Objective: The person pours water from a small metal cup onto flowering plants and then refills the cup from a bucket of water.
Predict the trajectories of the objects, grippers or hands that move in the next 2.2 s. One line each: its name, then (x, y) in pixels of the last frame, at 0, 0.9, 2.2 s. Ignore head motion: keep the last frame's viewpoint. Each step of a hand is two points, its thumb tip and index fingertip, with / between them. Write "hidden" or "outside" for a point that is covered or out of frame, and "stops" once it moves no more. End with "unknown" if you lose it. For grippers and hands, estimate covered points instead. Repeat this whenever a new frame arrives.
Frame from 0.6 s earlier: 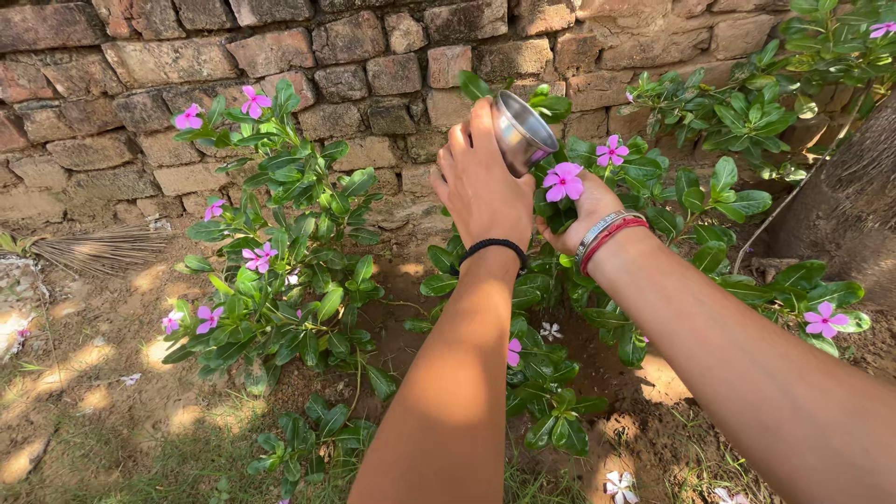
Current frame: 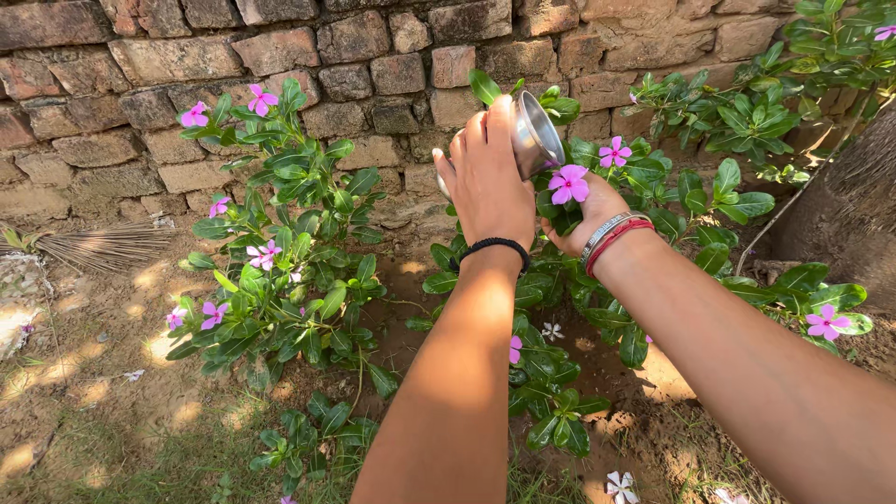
left hand: (516, 180)/(503, 100) (536, 181)/(515, 98) (522, 183)/(511, 100)

